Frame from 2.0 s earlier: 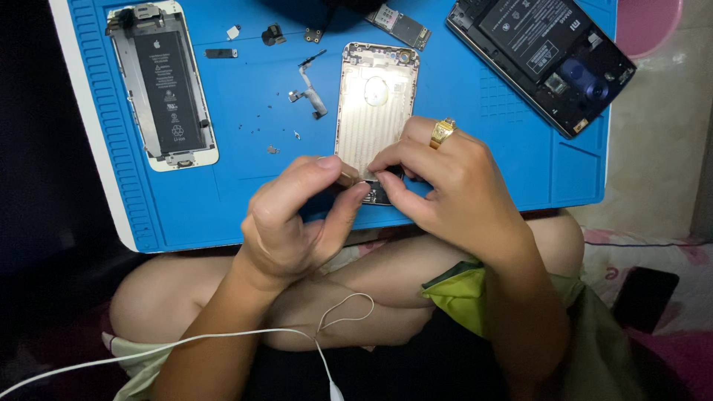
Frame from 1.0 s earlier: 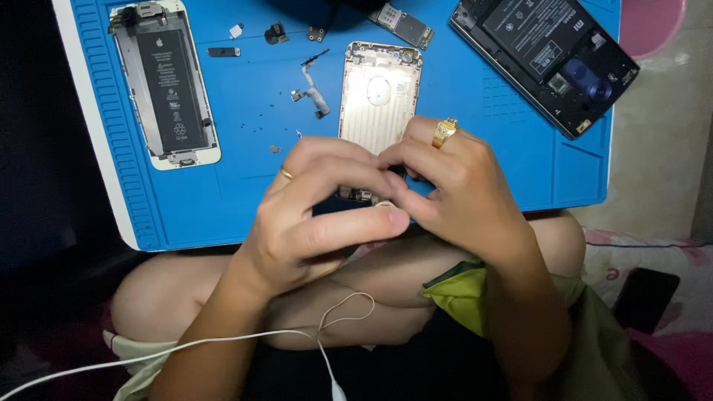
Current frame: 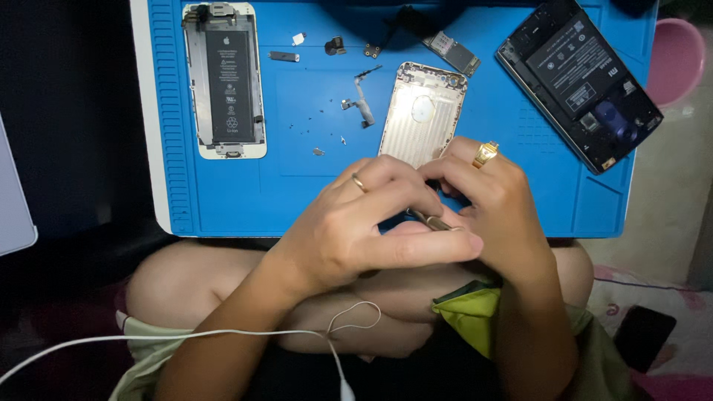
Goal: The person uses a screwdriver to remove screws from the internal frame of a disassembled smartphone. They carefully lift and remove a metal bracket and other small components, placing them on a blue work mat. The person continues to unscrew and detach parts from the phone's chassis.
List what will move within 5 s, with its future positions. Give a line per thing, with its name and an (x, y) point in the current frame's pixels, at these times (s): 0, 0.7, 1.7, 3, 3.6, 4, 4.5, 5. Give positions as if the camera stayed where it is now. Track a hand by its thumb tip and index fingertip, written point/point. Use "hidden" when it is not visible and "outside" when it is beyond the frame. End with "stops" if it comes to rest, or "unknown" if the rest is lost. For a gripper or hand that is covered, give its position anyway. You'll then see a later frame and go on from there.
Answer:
gold precision screwdriver: (432, 221) (239, 90) (240, 80) (363, 146) (364, 146) (365, 147) (367, 152) (339, 159)
left hand: (435, 214)/(474, 239) (260, 97)/(164, 46) (254, 80)/(179, 37) (372, 155)/(323, 106) (373, 155)/(325, 109) (374, 156)/(326, 111) (379, 163)/(333, 121) (352, 169)/(305, 132)
right hand: (409, 193)/(418, 190) (418, 178)/(415, 184) (414, 179)/(411, 182) (399, 190)/(415, 190) (404, 187)/(420, 193) (404, 187)/(422, 193) (399, 189)/(417, 191) (412, 181)/(416, 186)

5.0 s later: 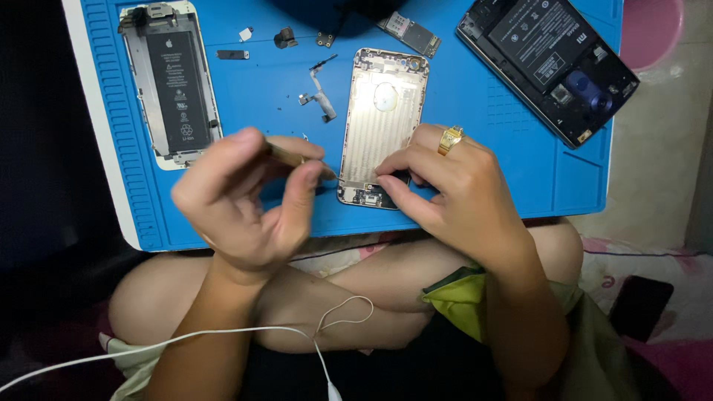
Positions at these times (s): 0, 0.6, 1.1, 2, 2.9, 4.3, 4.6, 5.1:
gold precision screwdriver: (294, 159) (285, 153) (268, 149) (162, 88) hidden (155, 123) (129, 125) (111, 143)
silver phone chassis: (384, 128) (383, 129) (383, 129) (330, 130) (330, 130) (330, 130) (335, 156) (382, 166)
green jacket with lime trim: (470, 302) (470, 302) (470, 302) (482, 280) (505, 233) outside outside hidden
left hand: (312, 167)/(250, 134) (300, 157)/(229, 122) (293, 150)/(207, 94) (174, 76)/(158, 81) (27, 263)/(65, 244) (174, 119)/(178, 130) (154, 109)/(142, 131) (107, 129)/(138, 119)
right hand: (382, 173)/(385, 178) (388, 166)/(385, 174) (387, 167)/(386, 172) (570, 199)/(596, 184) (421, 160)/(444, 131) (323, 168)/(348, 126) (292, 201)/(330, 127) (356, 209)/(395, 134)

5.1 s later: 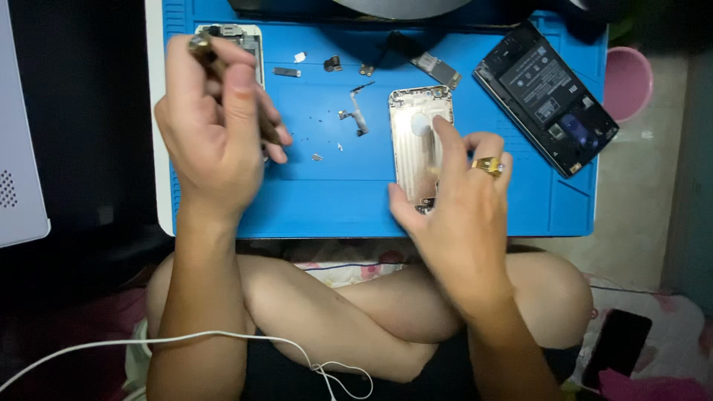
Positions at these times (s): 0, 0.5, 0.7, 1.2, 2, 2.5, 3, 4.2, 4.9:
gold precision screwdriver: (228, 80) (294, 96) (303, 101) (303, 97) (300, 107) (336, 136) (335, 139) (342, 145) (337, 141)
silver phone chassis: (423, 150) (418, 147) (427, 154) (428, 179) (415, 182) stops
left hand: (237, 63)/(248, 67) (325, 101)/(306, 90) (334, 105)/(311, 91) (336, 102)/(305, 86) (330, 105)/(293, 95) (369, 134)/(331, 119) (370, 140)/(330, 124) (375, 153)/(339, 131) (370, 145)/(332, 123)
right hand: (394, 189)/(439, 122) (377, 185)/(437, 122) (409, 200)/(439, 130) (452, 221)/(428, 155) (377, 183)/(392, 151) (377, 176)/(389, 177) (379, 177)/(392, 185) stops

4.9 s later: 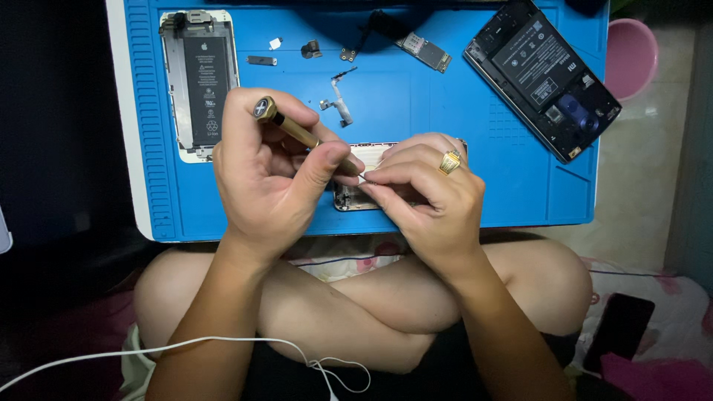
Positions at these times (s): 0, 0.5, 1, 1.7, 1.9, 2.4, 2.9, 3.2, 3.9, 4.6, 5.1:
gold precision screwdriver: (309, 139) (313, 142) (318, 149) (315, 117) (337, 115) (361, 131) (365, 134) (368, 134) hidden hidden hidden
silver phone chassis: (400, 175) (401, 175) (401, 175) (399, 177) (398, 177) (391, 193) stops
left hand: (342, 142)/(303, 120) (345, 147)/(309, 125) (350, 167)/(326, 128) (331, 120)/(316, 92) (344, 122)/(338, 79) (367, 141)/(368, 102) (369, 141)/(371, 102) (373, 146)/(378, 111) (382, 151)/(403, 132) (388, 150)/(409, 127) (391, 150)/(401, 117)
right hand: (358, 176)/(374, 181) (357, 177)/(373, 182) (359, 174)/(375, 182) (400, 156)/(405, 134) (405, 149)/(400, 138) (405, 157)/(401, 142) (403, 156)/(398, 141) (395, 161)/(396, 141) (394, 156)/(399, 143) (390, 157)/(401, 148) (387, 163)/(395, 144)

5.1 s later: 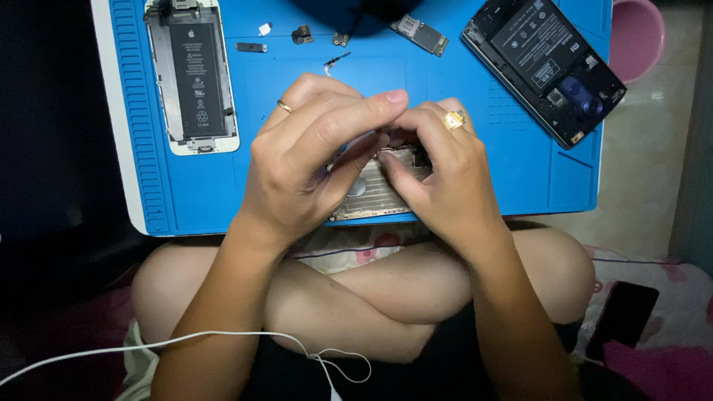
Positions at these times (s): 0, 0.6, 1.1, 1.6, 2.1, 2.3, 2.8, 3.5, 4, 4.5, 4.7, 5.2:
left hand: (383, 136)/(393, 101) (386, 128)/(392, 100) (385, 138)/(395, 104) (386, 135)/(386, 97) (387, 131)/(384, 99) (385, 142)/(397, 109) (388, 143)/(402, 112) (388, 132)/(379, 100) (387, 136)/(392, 101) (399, 149)/(400, 99) (380, 137)/(397, 104) (177, 62)/(89, 0)
right hand: (382, 151)/(390, 131) (391, 144)/(389, 130) (389, 143)/(394, 136) (387, 143)/(386, 135) (388, 142)/(386, 134) (386, 139)/(398, 139) (392, 144)/(398, 139) (389, 143)/(386, 140) (391, 144)/(387, 139) (394, 139)/(394, 141) (387, 140)/(394, 142) (399, 129)/(393, 121)

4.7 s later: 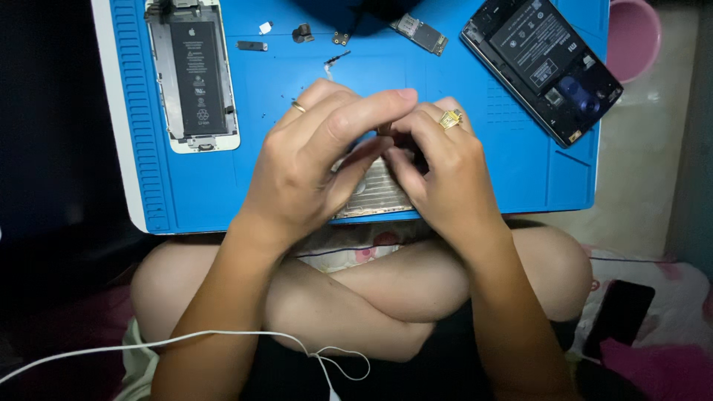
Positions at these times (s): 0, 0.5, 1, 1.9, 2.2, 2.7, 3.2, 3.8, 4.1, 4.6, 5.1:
gold precision screwdriver: hidden (195, 66) (194, 73) (347, 117) (351, 117) (340, 111) (348, 111) (348, 127) (353, 130) stops
phone logic board: (411, 28) (411, 28) (404, 32) (389, 159) (382, 164) (366, 160) (377, 157) (381, 157) stops
left hand: (382, 134)/(400, 100) (182, 58)/outside (196, 72)/(176, 14) (374, 167)/(373, 139) (374, 170)/(364, 146) (360, 171)/(344, 151) (365, 170)/(351, 148) (371, 167)/(365, 149) (380, 166)/(379, 147) (377, 168)/(377, 151) (371, 166)/(371, 157)
right hand: (389, 138)/(395, 140) (401, 126)/(395, 119) (421, 55)/(425, 34) (420, 159)/(431, 162) (410, 168)/(422, 166) (428, 166)/(421, 152) (432, 176)/(425, 170) (433, 174)/(422, 169) (432, 175)/(429, 164) (434, 178)/(428, 170) (430, 176)/(431, 162)

